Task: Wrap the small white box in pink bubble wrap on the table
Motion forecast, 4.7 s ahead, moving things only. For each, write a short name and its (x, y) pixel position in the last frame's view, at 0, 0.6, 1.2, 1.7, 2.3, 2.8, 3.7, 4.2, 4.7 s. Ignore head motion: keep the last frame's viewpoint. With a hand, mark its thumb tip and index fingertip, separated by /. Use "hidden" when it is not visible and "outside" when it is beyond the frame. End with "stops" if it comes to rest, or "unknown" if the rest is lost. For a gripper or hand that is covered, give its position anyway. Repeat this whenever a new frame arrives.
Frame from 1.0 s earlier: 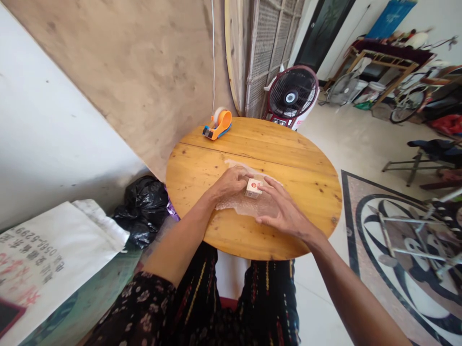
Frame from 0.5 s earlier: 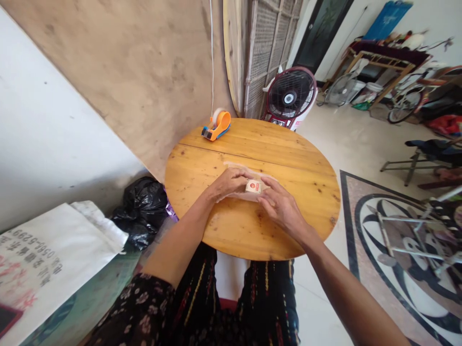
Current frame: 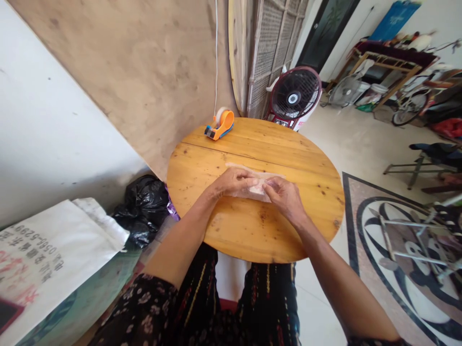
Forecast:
right hand: (265, 186)/(264, 187) (264, 185)/(267, 188) (264, 185)/(266, 188) (263, 186)/(258, 187) (259, 190)/(254, 186) stops

